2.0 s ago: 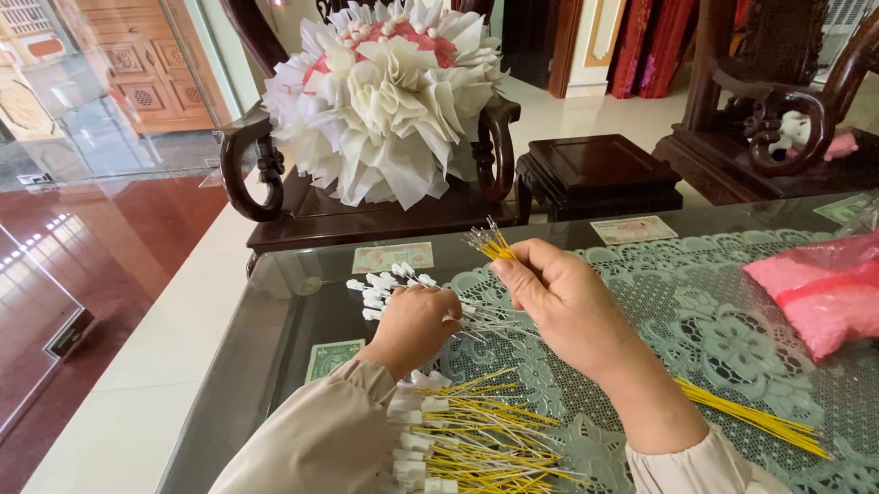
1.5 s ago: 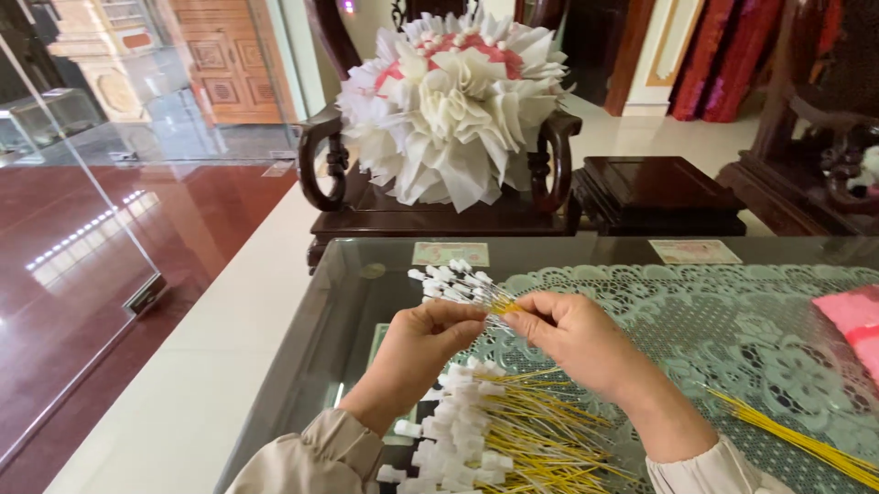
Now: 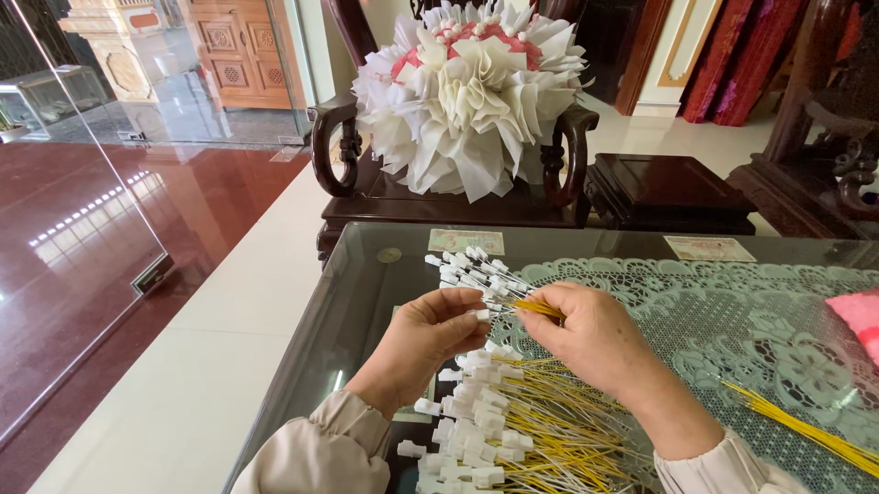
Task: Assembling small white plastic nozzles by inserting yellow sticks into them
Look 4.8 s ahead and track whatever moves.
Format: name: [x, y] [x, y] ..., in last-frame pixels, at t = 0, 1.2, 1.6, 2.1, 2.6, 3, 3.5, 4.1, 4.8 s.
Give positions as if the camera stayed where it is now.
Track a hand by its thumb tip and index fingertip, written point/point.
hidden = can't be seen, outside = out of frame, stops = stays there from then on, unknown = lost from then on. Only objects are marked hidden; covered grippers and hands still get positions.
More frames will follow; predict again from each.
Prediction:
bunch of yellow sticks: [536, 307] [531, 311] [524, 317] [637, 228] [636, 224] [605, 245] [566, 267] [516, 303] [527, 292]
white plastic nozzle with white wire: [482, 314] [487, 320] [494, 324] [513, 350] hidden hidden hidden hidden hidden
left hand: [477, 315]/[480, 302] [479, 323]/[484, 304] [487, 325]/[489, 311] [483, 355]/[495, 331] [527, 297]/[532, 297] [535, 310]/[535, 305] [519, 285]/[520, 274] [492, 310]/[494, 325] [487, 313]/[488, 325]
right hand: [521, 314]/[542, 339] [523, 322]/[533, 333] [515, 326]/[531, 338] [616, 243]/[598, 250] [631, 224]/[618, 261] [600, 250]/[590, 275] [567, 278]/[559, 292] [508, 313]/[514, 336] [512, 306]/[515, 325]

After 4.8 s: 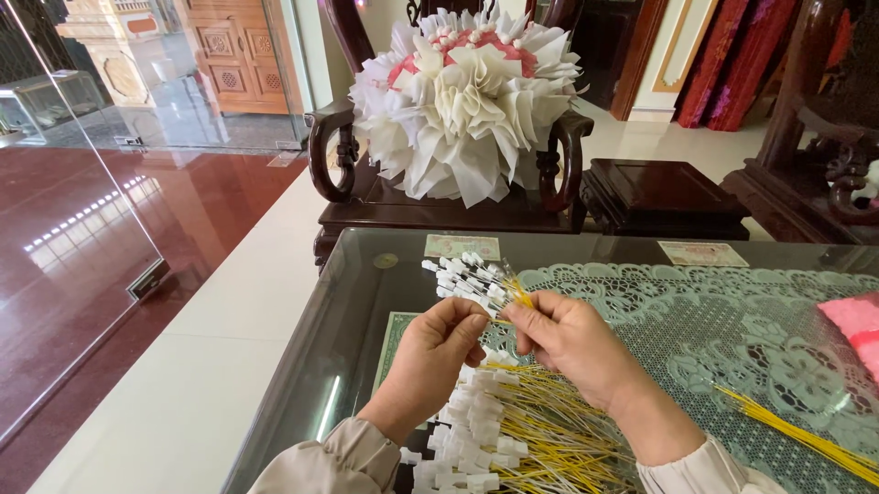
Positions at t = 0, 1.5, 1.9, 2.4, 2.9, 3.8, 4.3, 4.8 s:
bunch of yellow sticks: [522, 298] [522, 315] [518, 314] [514, 318] [518, 325] [512, 306] [522, 313] [531, 311]
white plastic nozzle with white wire: hidden [485, 325] [483, 323] [488, 327] [473, 308] hidden hidden hidden
left hand: [483, 318]/[484, 331] [474, 322]/[477, 318] [470, 318]/[476, 316] [476, 321]/[479, 320] [432, 300]/[437, 289] [482, 318]/[483, 307] [486, 324]/[489, 327] [464, 317]/[476, 312]
right hand: [508, 312]/[510, 330] [512, 326]/[526, 347] [508, 327]/[531, 347] [507, 328]/[513, 338] [527, 341]/[533, 368] [515, 319]/[506, 324] [502, 322]/[502, 335] [508, 321]/[523, 344]

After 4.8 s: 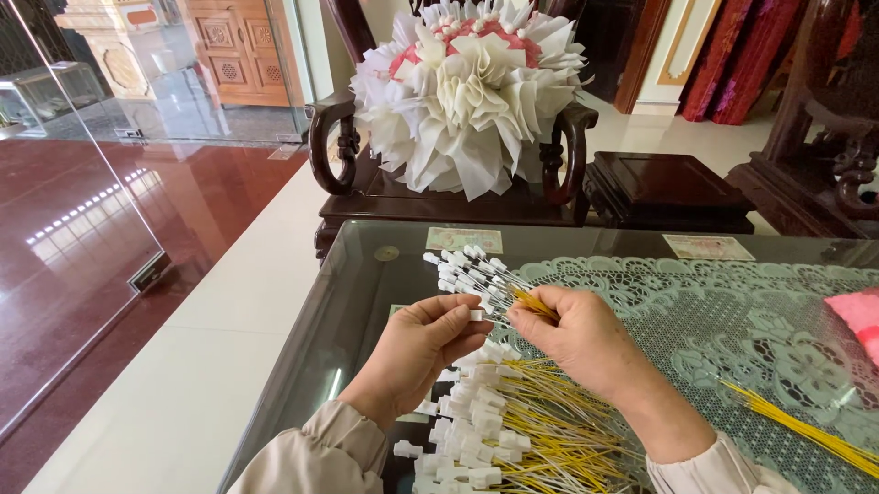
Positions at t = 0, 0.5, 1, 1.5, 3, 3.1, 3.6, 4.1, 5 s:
bunch of yellow sticks: [533, 303] [529, 306] [528, 304] [525, 307] [589, 251] [579, 254] [518, 307] [517, 313] [527, 314]
left hand: [466, 310]/[478, 305] [469, 311]/[481, 305] [467, 311]/[478, 306] [470, 310]/[481, 307] [483, 318]/[492, 313] [484, 318]/[490, 314] [478, 315]/[484, 309] [477, 322]/[481, 324] [461, 320]/[465, 308]
right hand: [510, 314]/[524, 337] [508, 316]/[541, 340] [511, 315]/[543, 339] [511, 317]/[538, 343] [588, 256]/[569, 283] [580, 263]/[562, 290] [509, 317]/[508, 332] [498, 325]/[503, 339] [508, 324]/[518, 346]

